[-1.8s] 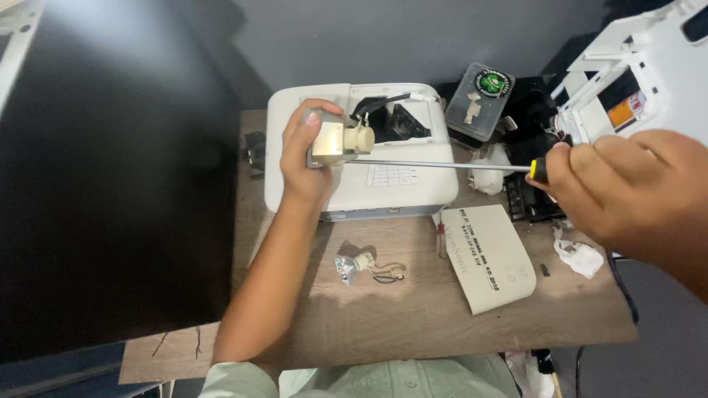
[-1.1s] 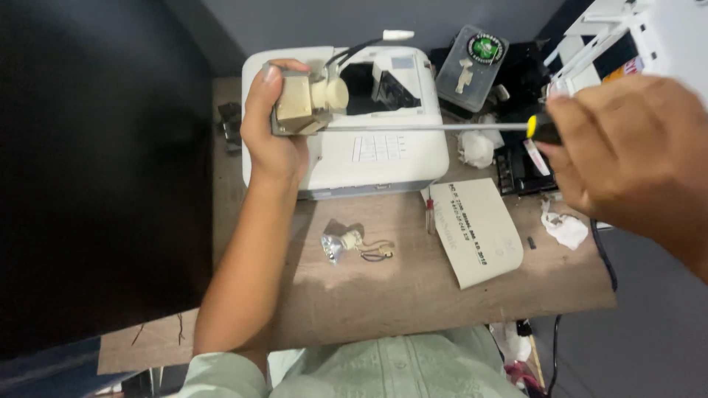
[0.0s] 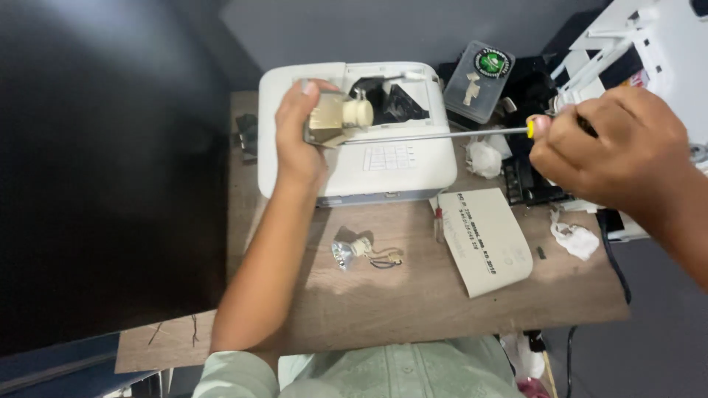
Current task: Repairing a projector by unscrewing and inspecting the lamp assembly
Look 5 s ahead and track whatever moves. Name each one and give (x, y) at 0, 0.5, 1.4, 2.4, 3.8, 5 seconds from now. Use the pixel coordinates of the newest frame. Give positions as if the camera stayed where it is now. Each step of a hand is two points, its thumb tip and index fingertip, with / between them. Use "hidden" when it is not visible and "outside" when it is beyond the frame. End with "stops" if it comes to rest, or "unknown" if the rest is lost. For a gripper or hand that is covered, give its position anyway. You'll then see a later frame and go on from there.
long screwdriver with black and yellow handle: (492, 133) (486, 133) (482, 129) (496, 131) (510, 132) (516, 216)
right hand: (543, 111)/(569, 151) (567, 141)/(512, 120) (543, 108)/(499, 110) (506, 103)/(523, 131) (493, 130)/(471, 131) (497, 218)/(492, 206)

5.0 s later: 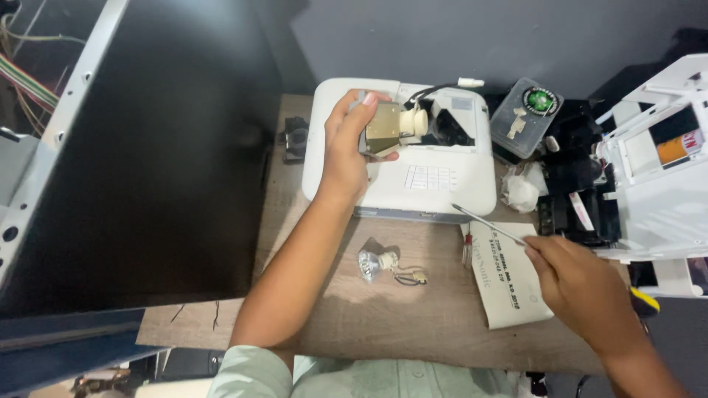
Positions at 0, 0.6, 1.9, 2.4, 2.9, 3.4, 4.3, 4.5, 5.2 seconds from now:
beige metal lamp assembly with cable: (388, 125) (385, 123) (375, 119) (385, 125) (395, 126) (401, 129) (391, 126) stops
long screwdriver with black and yellow handle: (550, 256) (522, 378) (519, 350) (528, 386) hidden hidden (510, 258) (501, 247) (483, 227)
left hand: (373, 100)/(386, 103) (369, 96)/(383, 101) (357, 92)/(373, 98) (367, 96)/(385, 103) (381, 97)/(395, 106) (387, 100)/(403, 111) (375, 97)/(395, 106) stops
right hand: (530, 255)/(526, 242) (482, 385)/(465, 359) (493, 353)/(484, 327) (497, 395)/outside (483, 386)/(463, 366) (490, 384)/(475, 374) (504, 266)/(499, 261) (497, 254)/(478, 242) outside

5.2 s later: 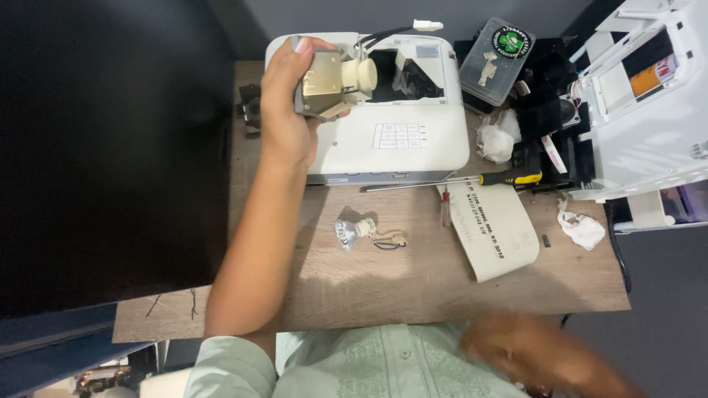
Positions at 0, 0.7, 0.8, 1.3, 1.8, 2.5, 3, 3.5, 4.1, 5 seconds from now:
beige metal lamp assembly with cable: (331, 80) (345, 87) (347, 90) (334, 84) (293, 81) (272, 232) (265, 240) stops
glass reflector bulb with wires: (354, 231) (354, 231) (354, 231) (354, 231) (354, 231) (354, 231) (355, 237) (414, 163) (324, 71) (314, 52)
left hand: (306, 46)/(332, 58) (324, 56)/(347, 66) (326, 56)/(348, 66) (312, 49)/(338, 59) (259, 48)/(291, 56) (259, 224)/(258, 204) (256, 240)/(242, 218) (254, 248)/(239, 221) (243, 251)/(235, 222) (250, 254)/(241, 223)
right hand: (476, 354)/(464, 356) (456, 337)/(447, 327) (469, 342)/(453, 325) (467, 339)/(456, 323) (420, 239)/(424, 231) (350, 214)/(332, 214) (369, 246)/(359, 225) (425, 174)/(421, 153) (343, 69)/(324, 53) (327, 31)/(302, 33)

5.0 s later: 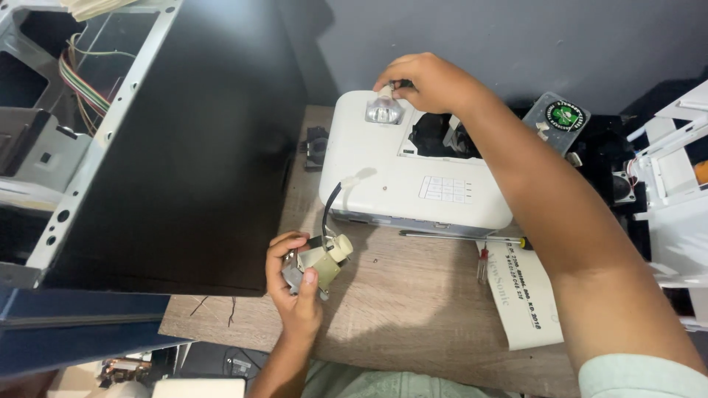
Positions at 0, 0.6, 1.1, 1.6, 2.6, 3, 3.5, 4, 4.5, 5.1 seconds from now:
beige metal lamp assembly with cable: (317, 261) (322, 254) (348, 198) (348, 182) (338, 191) (353, 177) (367, 187) stops
long screwdriver with black and yellow handle: (491, 239) (491, 239) (491, 239) (491, 239) (560, 251) (523, 249) (515, 240) (516, 230) stops
left hand: (308, 271)/(303, 243) (312, 264)/(305, 236) (329, 195)/(330, 170) (325, 179)/(341, 155) (308, 171)/(342, 158) (324, 154)/(360, 151) (347, 167)/(368, 160) stops
right hand: (398, 91)/(377, 91) (412, 92)/(386, 67) (461, 244)/(443, 252) (537, 246)/(521, 238) (639, 269)/(616, 242) (597, 288)/(580, 237) (584, 272)/(570, 231) (583, 255)/(566, 218) stops

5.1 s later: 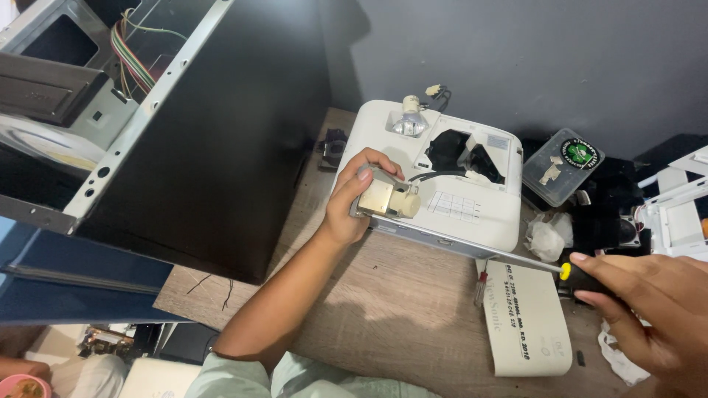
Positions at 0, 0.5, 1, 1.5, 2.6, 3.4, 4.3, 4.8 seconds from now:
beige metal lamp assembly with cable: (384, 198) (386, 197) (394, 201) (394, 199) (394, 190) stops
long screwdriver with black and yellow handle: (522, 260) (522, 256) (532, 257) (556, 236) (525, 221) (531, 217) (544, 207) (545, 209)
left hand: (369, 174)/(389, 173) (373, 174)/(391, 173) (388, 177)/(402, 178) (386, 176)/(397, 181) (387, 168)/(393, 176) stops
right hand: (586, 293)/(575, 254) (585, 287)/(578, 249) (584, 280)/(568, 270) (582, 254)/(591, 225) (568, 241)/(569, 219) (577, 218)/(589, 225) (557, 211)/(552, 209) (524, 211)/(518, 220)

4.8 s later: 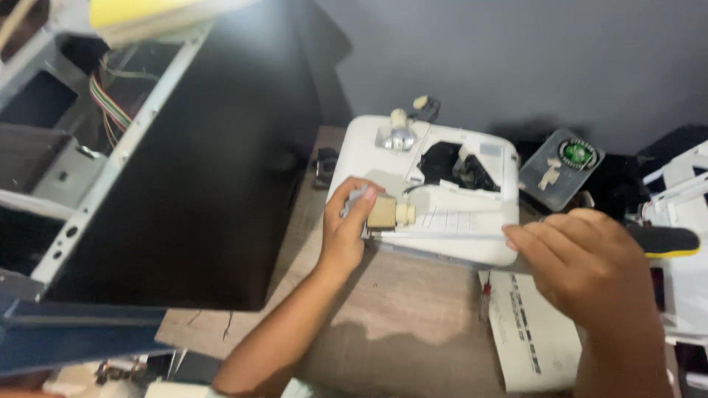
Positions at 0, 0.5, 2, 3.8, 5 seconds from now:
beige metal lamp assembly with cable: (382, 212) (383, 214) (373, 180) (338, 229) (345, 261)
long screwdriver with black and yellow handle: (533, 238) (539, 240) (514, 219) (477, 331) (517, 331)
left hand: (372, 192)/(379, 198) (374, 192)/(382, 198) (372, 176)/(360, 171) (313, 214)/(362, 206) (322, 255)/(366, 232)
right hand: (518, 231)/(513, 239) (499, 233)/(497, 233) (505, 210)/(473, 209) outside/(483, 347) (561, 396)/(535, 331)

